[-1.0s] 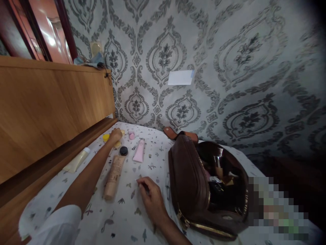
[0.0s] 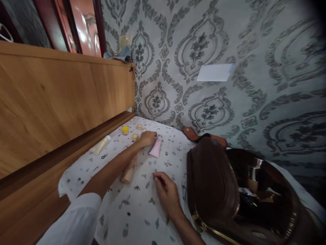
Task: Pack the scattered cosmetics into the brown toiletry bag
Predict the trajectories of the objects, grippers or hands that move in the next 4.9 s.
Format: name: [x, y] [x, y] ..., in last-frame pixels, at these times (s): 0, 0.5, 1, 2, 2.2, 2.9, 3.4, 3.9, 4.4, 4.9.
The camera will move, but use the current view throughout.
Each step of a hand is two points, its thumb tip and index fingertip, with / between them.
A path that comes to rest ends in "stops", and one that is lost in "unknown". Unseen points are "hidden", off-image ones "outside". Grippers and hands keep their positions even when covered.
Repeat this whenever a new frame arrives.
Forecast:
yellow-lidded jar: [125, 130] [125, 130] [125, 130] [125, 130] [125, 130] [125, 130] [126, 130] [136, 135] [162, 165] [167, 172]
long beige cosmetic tube: [130, 169] [130, 169] [133, 167] [154, 177] [155, 176] [152, 180] stops
left hand: [157, 139]/[155, 136] [125, 137]/[127, 135] [138, 164]/[135, 149] [154, 168]/[155, 162] [148, 152]/[146, 152] [144, 145]/[142, 141] [128, 131]/[128, 126] [137, 133]/[137, 132] [164, 171]/[167, 158] [153, 136]/[154, 135]
right hand: [156, 177]/[151, 176] [156, 178]/[151, 177] [157, 180]/[152, 178] [161, 176]/[158, 171] [161, 175]/[157, 171] [161, 176]/[156, 172] [161, 175]/[156, 173] [160, 175]/[155, 173] [165, 171]/[162, 165] [162, 172]/[163, 169]

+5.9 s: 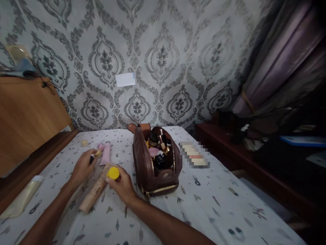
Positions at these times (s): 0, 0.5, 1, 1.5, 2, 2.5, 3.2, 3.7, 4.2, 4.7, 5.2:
yellow-lidded jar: [114, 174] [113, 173] [105, 176] [128, 147] [154, 138] [153, 138] [136, 149] [156, 134] [155, 142] stops
left hand: [98, 157]/[98, 153] [109, 180]/[109, 171] [93, 170]/[96, 168] [98, 174]/[101, 175] [99, 175]/[103, 176] [100, 171]/[102, 169] [138, 156]/[135, 144] [131, 163]/[128, 151] [123, 171]/[124, 166] [124, 174]/[125, 170] [123, 173]/[125, 170]
right hand: [106, 179]/[109, 169] [111, 173]/[112, 171] [98, 185]/[102, 172] [121, 151]/[126, 144] [153, 142]/[153, 136] [151, 141]/[152, 136] [136, 141]/[135, 145] [155, 137]/[152, 129] [154, 146]/[151, 141] [156, 148]/[152, 144] [157, 146]/[151, 141]

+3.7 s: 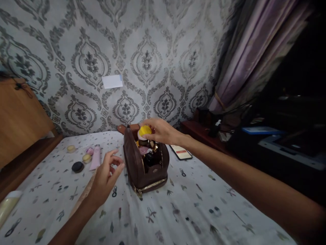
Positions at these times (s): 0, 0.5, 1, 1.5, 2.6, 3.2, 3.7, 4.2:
yellow-lidded jar: [145, 133] [144, 141] [145, 143] stops
black-lidded jar: [78, 167] [78, 167] [78, 167] [78, 167] [77, 166] [77, 163] [101, 167] [101, 168]
left hand: [123, 162]/[118, 151] [115, 172]/[116, 168] [115, 175]/[117, 171] [115, 174]/[116, 172] [77, 166]/[73, 159] [81, 164]/[80, 159] [98, 167]/[100, 164] [96, 166]/[104, 161]
right hand: [144, 136]/[140, 129] [144, 145]/[140, 140] [146, 146]/[141, 143] [147, 145]/[141, 141] unknown

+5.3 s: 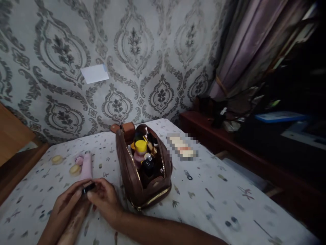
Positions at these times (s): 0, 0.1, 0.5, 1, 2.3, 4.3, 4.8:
black-lidded jar: [89, 189] [88, 191] [87, 194] [88, 197] [87, 191] hidden hidden
left hand: [82, 189]/[89, 182] [82, 189]/[88, 181] [77, 187]/[84, 181] [75, 185]/[83, 181] [89, 200]/[90, 181] unknown

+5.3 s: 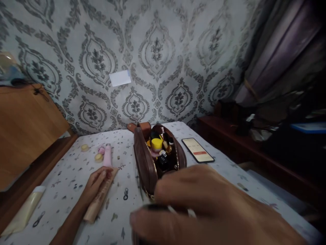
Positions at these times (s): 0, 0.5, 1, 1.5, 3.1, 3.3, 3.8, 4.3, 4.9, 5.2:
black-lidded jar: [153, 221] [183, 129] [152, 124] hidden hidden hidden hidden hidden hidden hidden
left hand: [107, 170]/[112, 171] [108, 170]/[111, 171] [108, 170]/[111, 171] [108, 169]/[111, 172] [107, 170]/[111, 172] [107, 170]/[111, 172] [107, 170]/[111, 171] [105, 169]/[112, 171] [88, 159]/[91, 160] [86, 149]/[85, 147]
right hand: [147, 225]/[133, 203] [184, 123]/[184, 124] [149, 125]/[150, 120] [148, 134]/[145, 130] unknown

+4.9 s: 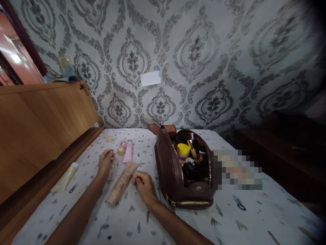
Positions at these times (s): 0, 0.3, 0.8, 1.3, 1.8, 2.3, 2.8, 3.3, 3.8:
small cream-lidded jar: [109, 139] [109, 140] [110, 140] [116, 147] [124, 159] [129, 168] [130, 168] [131, 170] [132, 170]
left hand: [114, 150]/[115, 151] [111, 140]/[111, 139] [111, 141]/[112, 138] unknown
right hand: [137, 181]/[134, 185] [137, 182]/[134, 185] [136, 182]/[133, 185] [135, 182]/[132, 185] [131, 173]/[129, 166] [128, 173]/[130, 166] [132, 168]/[131, 166] [133, 166]/[131, 168] [135, 165]/[132, 169]

